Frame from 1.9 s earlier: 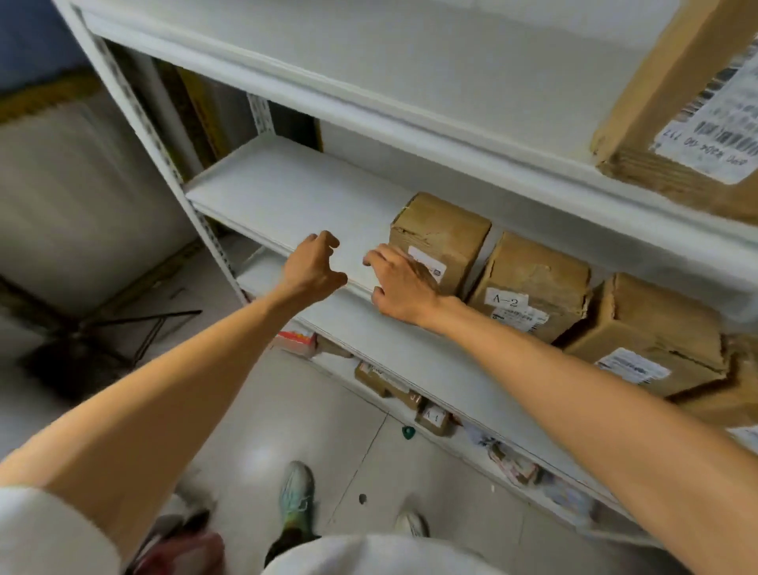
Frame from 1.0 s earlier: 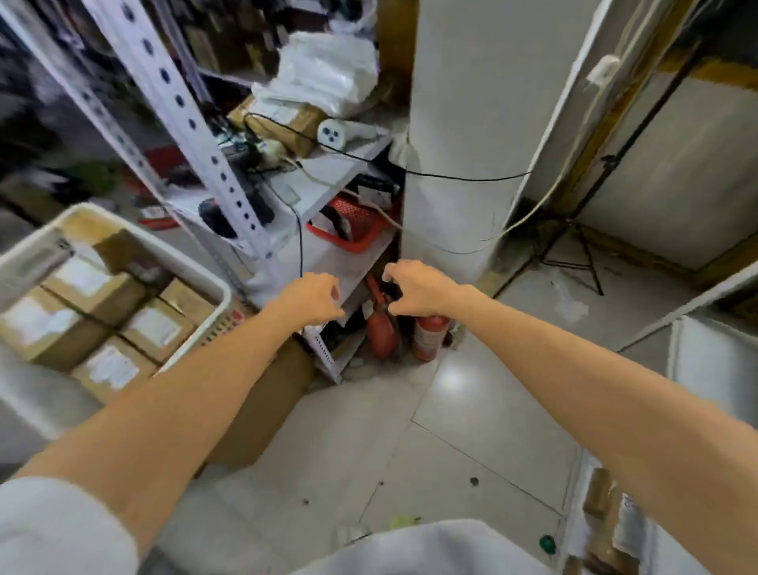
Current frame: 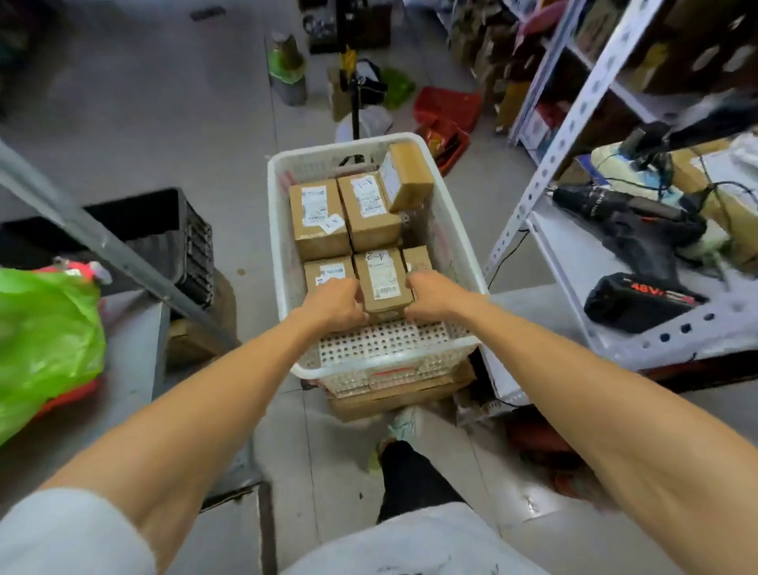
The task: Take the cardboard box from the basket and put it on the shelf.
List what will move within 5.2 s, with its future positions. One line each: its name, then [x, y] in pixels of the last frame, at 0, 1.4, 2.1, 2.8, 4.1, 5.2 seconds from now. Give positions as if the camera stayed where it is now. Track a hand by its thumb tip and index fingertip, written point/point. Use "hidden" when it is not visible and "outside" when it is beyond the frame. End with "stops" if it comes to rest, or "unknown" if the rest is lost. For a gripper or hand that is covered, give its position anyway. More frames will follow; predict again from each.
narrow A-2 cardboard box with yellow tape: [417, 261] [406, 254] [399, 238] [476, 386] hidden hidden
left hand: [366, 318]/[362, 300] [368, 257]/[366, 250] [340, 198]/[339, 187] [402, 406]/[396, 374] unknown
right hand: [407, 310]/[411, 295] [414, 265]/[427, 240] [418, 260]/[424, 220] [511, 442]/[533, 363] unknown

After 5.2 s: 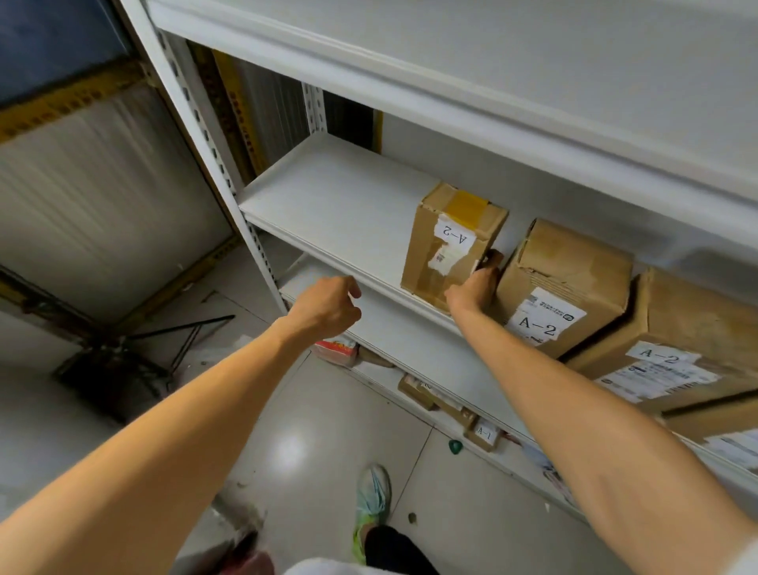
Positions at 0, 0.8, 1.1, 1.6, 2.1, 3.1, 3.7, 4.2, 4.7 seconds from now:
narrow A-2 cardboard box with yellow tape: [451, 247] [451, 250] [449, 263] stops
left hand: [351, 310]/[357, 292] [333, 322]/[336, 297] [223, 378]/[218, 350] outside unknown
right hand: [452, 293]/[485, 260] [425, 325]/[439, 302] [294, 371]/[282, 324] outside unknown

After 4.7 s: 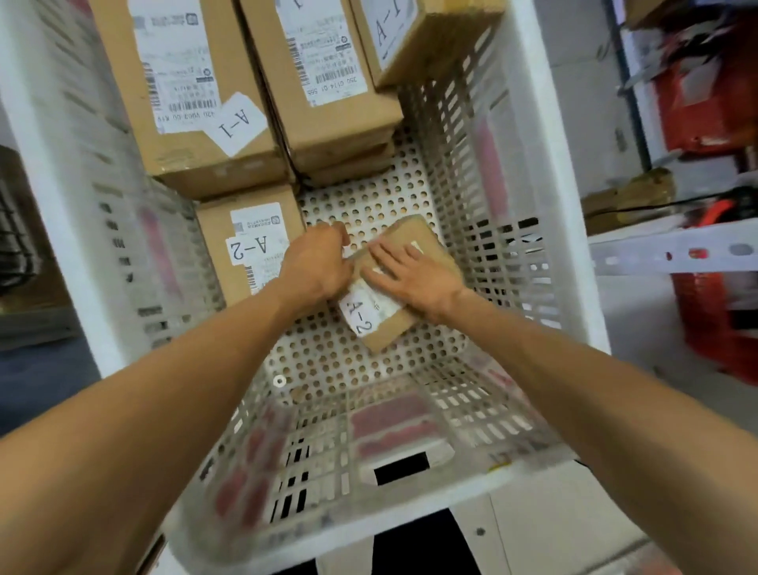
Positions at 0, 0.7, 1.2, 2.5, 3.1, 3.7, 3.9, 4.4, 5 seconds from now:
worn A-2 cardboard box with barcode label: [394, 282] [402, 295] [419, 288] outside outside outside outside outside outside
left hand: [348, 258]/[346, 240] [397, 289]/[363, 251] [416, 311]/[383, 213] unknown
right hand: [416, 300]/[363, 253] [398, 296]/[433, 287] [416, 311]/[437, 276] outside outside outside outside outside outside

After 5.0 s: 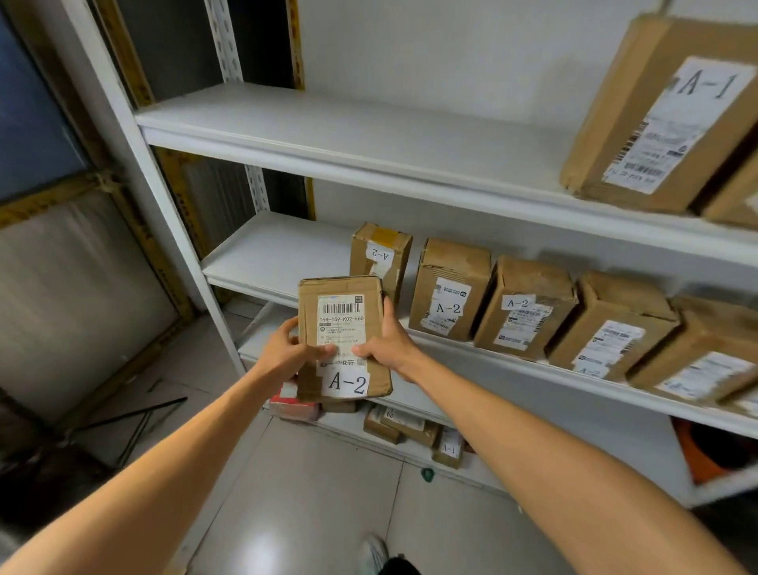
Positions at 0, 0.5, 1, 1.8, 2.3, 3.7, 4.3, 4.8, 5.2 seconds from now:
worn A-2 cardboard box with barcode label: [342, 337] [334, 325] [288, 277] [309, 250] [320, 252] hidden hidden hidden hidden
left hand: [334, 352]/[310, 319] [323, 340]/[301, 307] [281, 277]/[255, 255] [281, 263]/[292, 233] [290, 266]/[294, 240] outside unknown
right hand: [359, 357]/[387, 299] [348, 347]/[370, 294] [296, 278]/[314, 251] [289, 243]/[316, 239] [313, 259]/[346, 244] outside unknown

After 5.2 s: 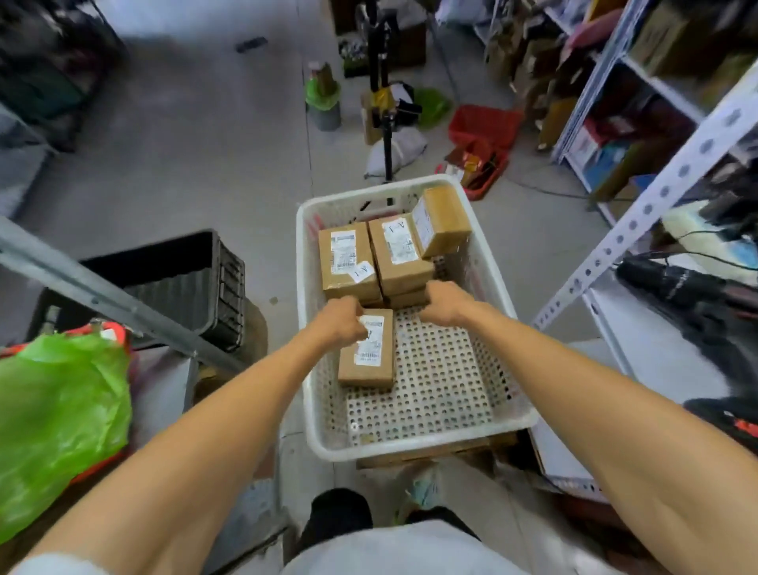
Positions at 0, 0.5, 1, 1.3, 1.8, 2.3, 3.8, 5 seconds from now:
small A-1 cardboard box: [439, 219] [439, 219] [437, 218] [421, 216] [462, 297] [534, 524] hidden hidden
left hand: [362, 333]/[359, 317] [371, 272]/[373, 264] [358, 237]/[369, 232] [351, 237]/[363, 232] [392, 300]/[395, 289] [480, 492]/[485, 468] unknown
right hand: [420, 315]/[426, 306] [424, 252]/[434, 236] [423, 230]/[435, 190] [417, 225]/[434, 184] [450, 313]/[486, 279] [530, 559]/[582, 525] unknown

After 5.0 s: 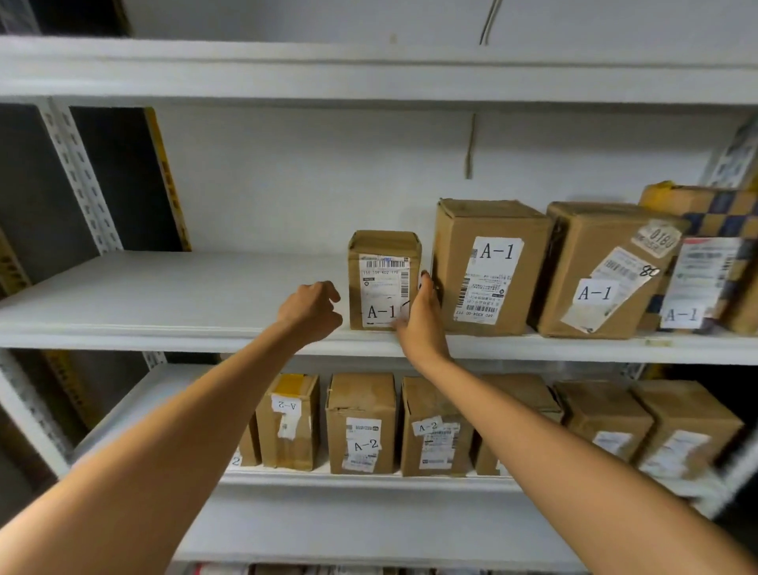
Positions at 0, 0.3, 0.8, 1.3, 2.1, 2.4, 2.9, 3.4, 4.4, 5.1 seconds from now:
small A-1 cardboard box: [384, 280] [386, 300] [386, 300] [386, 300] hidden hidden hidden hidden hidden hidden
left hand: [335, 316]/[337, 296] [345, 337]/[355, 318] [296, 428]/[294, 407] outside unknown
right hand: [400, 316]/[423, 270] [414, 353]/[406, 325] [354, 431]/[352, 402] outside unknown

